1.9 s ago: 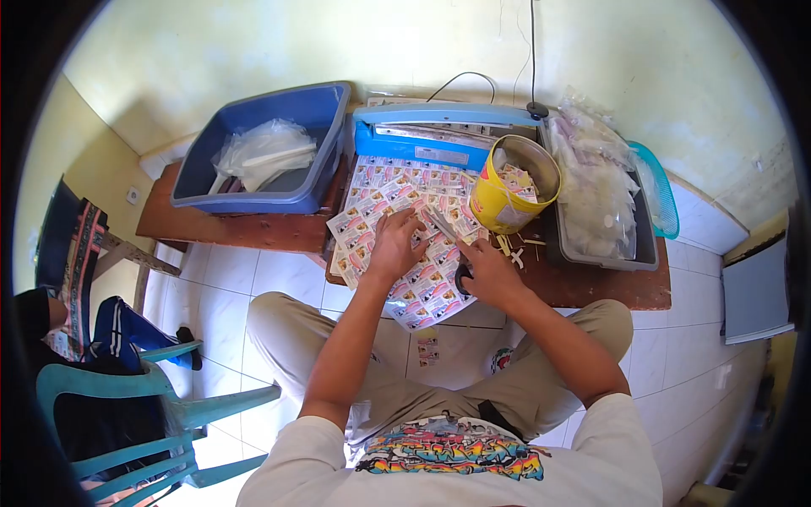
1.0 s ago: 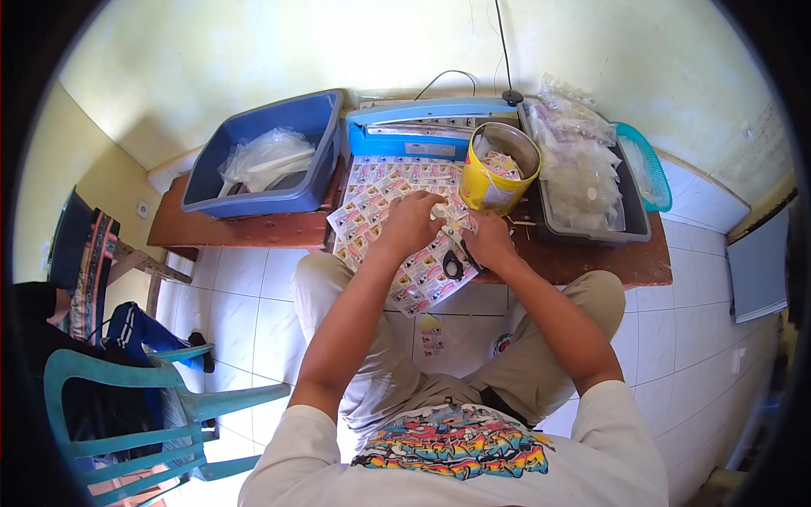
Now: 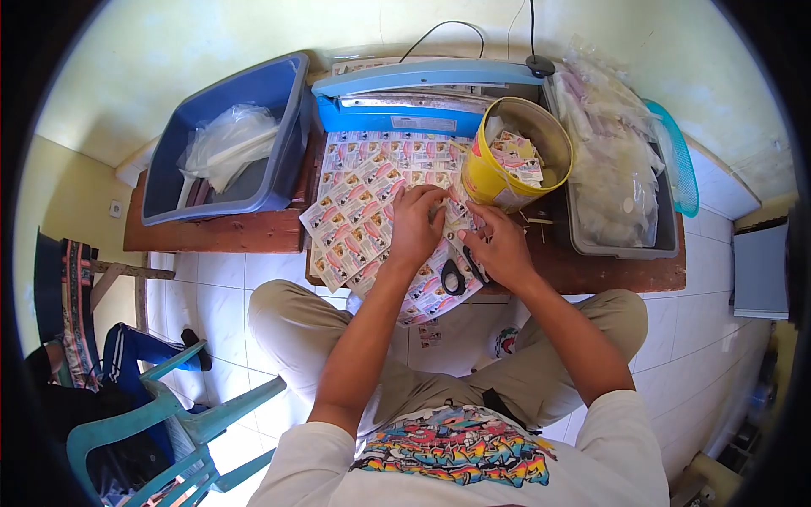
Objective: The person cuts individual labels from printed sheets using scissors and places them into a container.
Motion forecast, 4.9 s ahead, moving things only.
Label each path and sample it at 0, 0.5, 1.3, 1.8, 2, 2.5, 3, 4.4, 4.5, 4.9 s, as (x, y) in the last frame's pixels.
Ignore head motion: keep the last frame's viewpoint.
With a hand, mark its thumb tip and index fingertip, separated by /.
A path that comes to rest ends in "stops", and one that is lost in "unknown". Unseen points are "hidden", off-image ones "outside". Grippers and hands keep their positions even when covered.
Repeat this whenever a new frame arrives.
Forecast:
black-handled scissors: (455, 257) (455, 257) (455, 257) (455, 257) (453, 255) (458, 239) (454, 243) stops
small printed label piece: (455, 209) (443, 204) (434, 200) (420, 196) (420, 192) (416, 188) (389, 182) (397, 184) stops
left hand: (444, 212)/(445, 191) (421, 198)/(422, 187) (433, 220)/(433, 208) (426, 214)/(424, 202) (428, 209)/(428, 198) (425, 204)/(424, 194) (411, 196)/(406, 186) (419, 203)/(413, 193) stops
right hand: (461, 235)/(469, 204) (463, 224)/(468, 199) (448, 220)/(450, 210) (461, 253)/(466, 226) (455, 274)/(454, 232) (458, 258)/(459, 207) (438, 290)/(445, 215) stops

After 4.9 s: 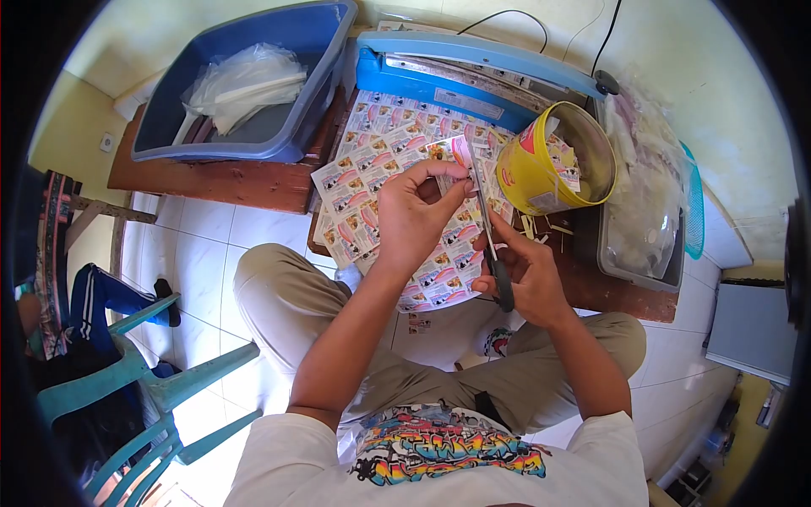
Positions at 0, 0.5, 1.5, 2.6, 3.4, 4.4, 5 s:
small printed label piece: (451, 161) (454, 164) (454, 166) (456, 169) (460, 172) (465, 176) (468, 179)
left hand: (466, 186)/(463, 174) (469, 189)/(463, 173) (471, 189)/(468, 176) (471, 191)/(468, 181) (475, 198)/(472, 184) (476, 200)/(474, 187) (479, 205)/(477, 192)

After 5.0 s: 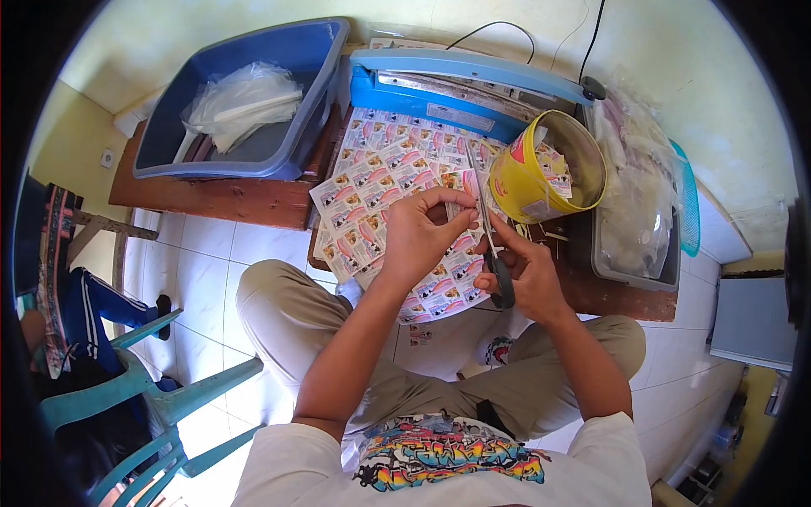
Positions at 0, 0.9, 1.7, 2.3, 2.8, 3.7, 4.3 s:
black-handled scissors: (490, 245) (492, 242) (493, 239) (480, 241) (474, 239) (487, 259) (487, 259)
left hand: (472, 216)/(470, 204) (475, 218)/(473, 208) (467, 213)/(467, 202) (453, 202)/(458, 189) (451, 201)/(451, 187) (453, 213)/(455, 199) (463, 211)/(460, 194)
right hand: (473, 284)/(486, 213) (473, 281)/(488, 210) (470, 273)/(491, 207) (488, 278)/(480, 227) (484, 268)/(477, 226) (487, 209)/(489, 196) (483, 208)/(483, 200)

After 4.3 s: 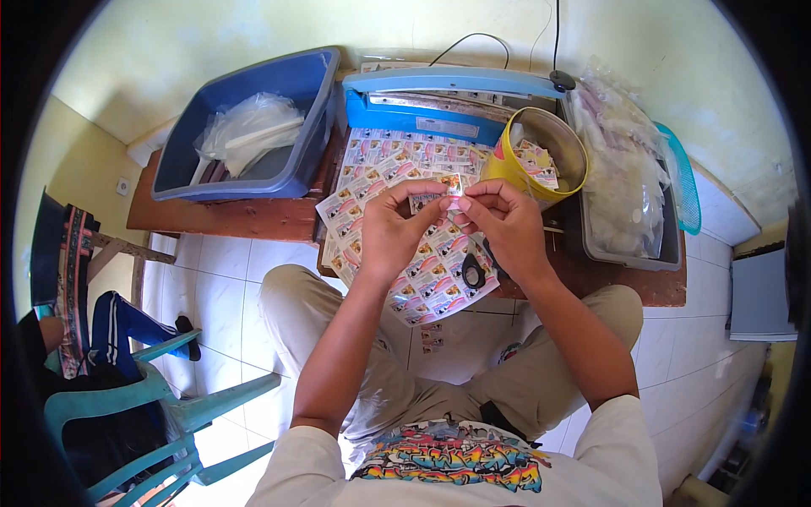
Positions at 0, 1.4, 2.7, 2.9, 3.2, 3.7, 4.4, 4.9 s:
black-handled scissors: (475, 247) (472, 228) (461, 233) stops
small printed label piece: (441, 194) (421, 179) (423, 181) stops
left hand: (447, 205)/(443, 191) (438, 182)/(427, 174) (441, 184)/(428, 176) stops
right hand: (464, 200)/(464, 195) (467, 267)/(474, 210) (456, 282)/(462, 207) stops

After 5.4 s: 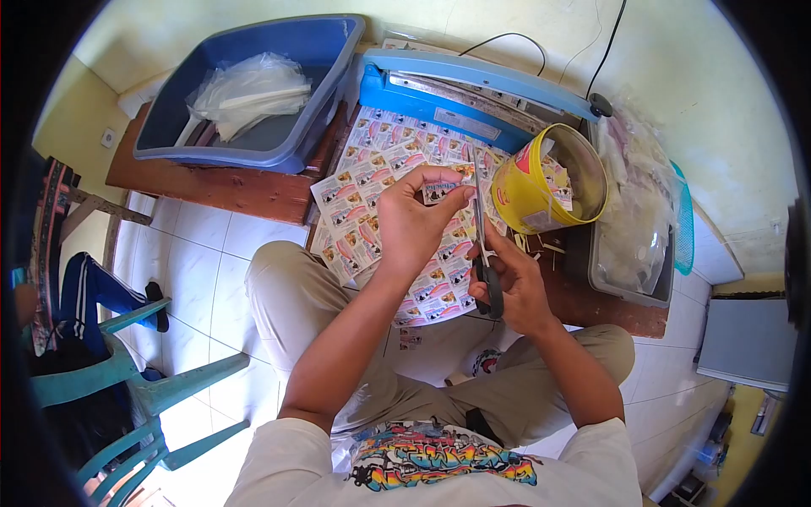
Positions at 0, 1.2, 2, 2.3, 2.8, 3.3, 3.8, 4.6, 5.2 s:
small printed label piece: (449, 185) (451, 188) (456, 191) (457, 192) (454, 190) (434, 180) (436, 175) (441, 175) (442, 165)
left hand: (470, 193)/(457, 180) (471, 197)/(458, 183) (475, 198)/(464, 187) (474, 200)/(465, 188) (472, 202)/(461, 186) (435, 187)/(438, 169) (439, 194)/(444, 181) (450, 194)/(450, 181) (457, 185)/(453, 169)
right hand: (465, 295)/(483, 216) (465, 291)/(484, 216) (467, 288)/(486, 215) (466, 284)/(487, 211) (466, 281)/(488, 209) (468, 284)/(473, 225) (478, 279)/(474, 231) (483, 276)/(487, 221) (467, 299)/(483, 221)

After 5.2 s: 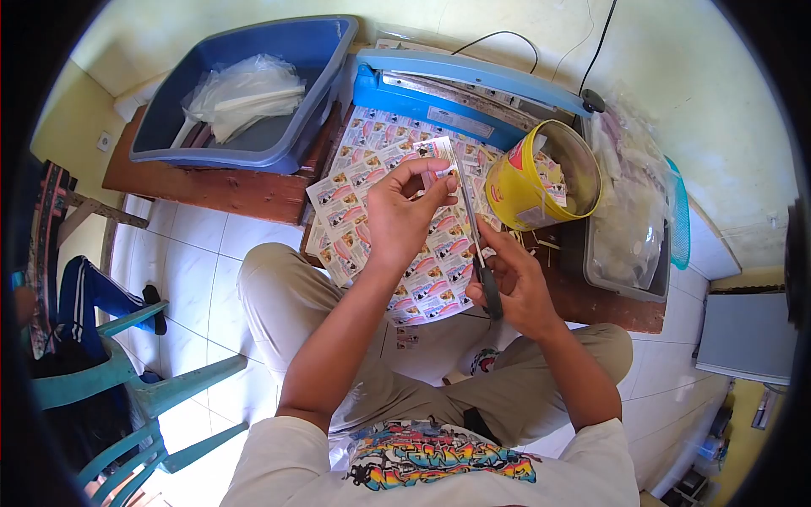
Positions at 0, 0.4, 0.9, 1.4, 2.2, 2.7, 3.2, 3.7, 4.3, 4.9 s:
small printed label piece: (436, 162) (441, 164) (441, 165) (443, 165) (449, 171) (448, 170) (452, 174) stops
left hand: (451, 182)/(446, 167) (455, 184)/(451, 167) (456, 186)/(454, 170) (459, 187)/(455, 170) (462, 192)/(459, 174) (463, 193)/(458, 172) (466, 199)/(462, 180) stops
right hand: (462, 295)/(477, 217) (463, 294)/(479, 215) (463, 293)/(476, 217) (465, 290)/(478, 215) (466, 286)/(481, 213) (463, 282)/(481, 207) (467, 282)/(483, 207) stops

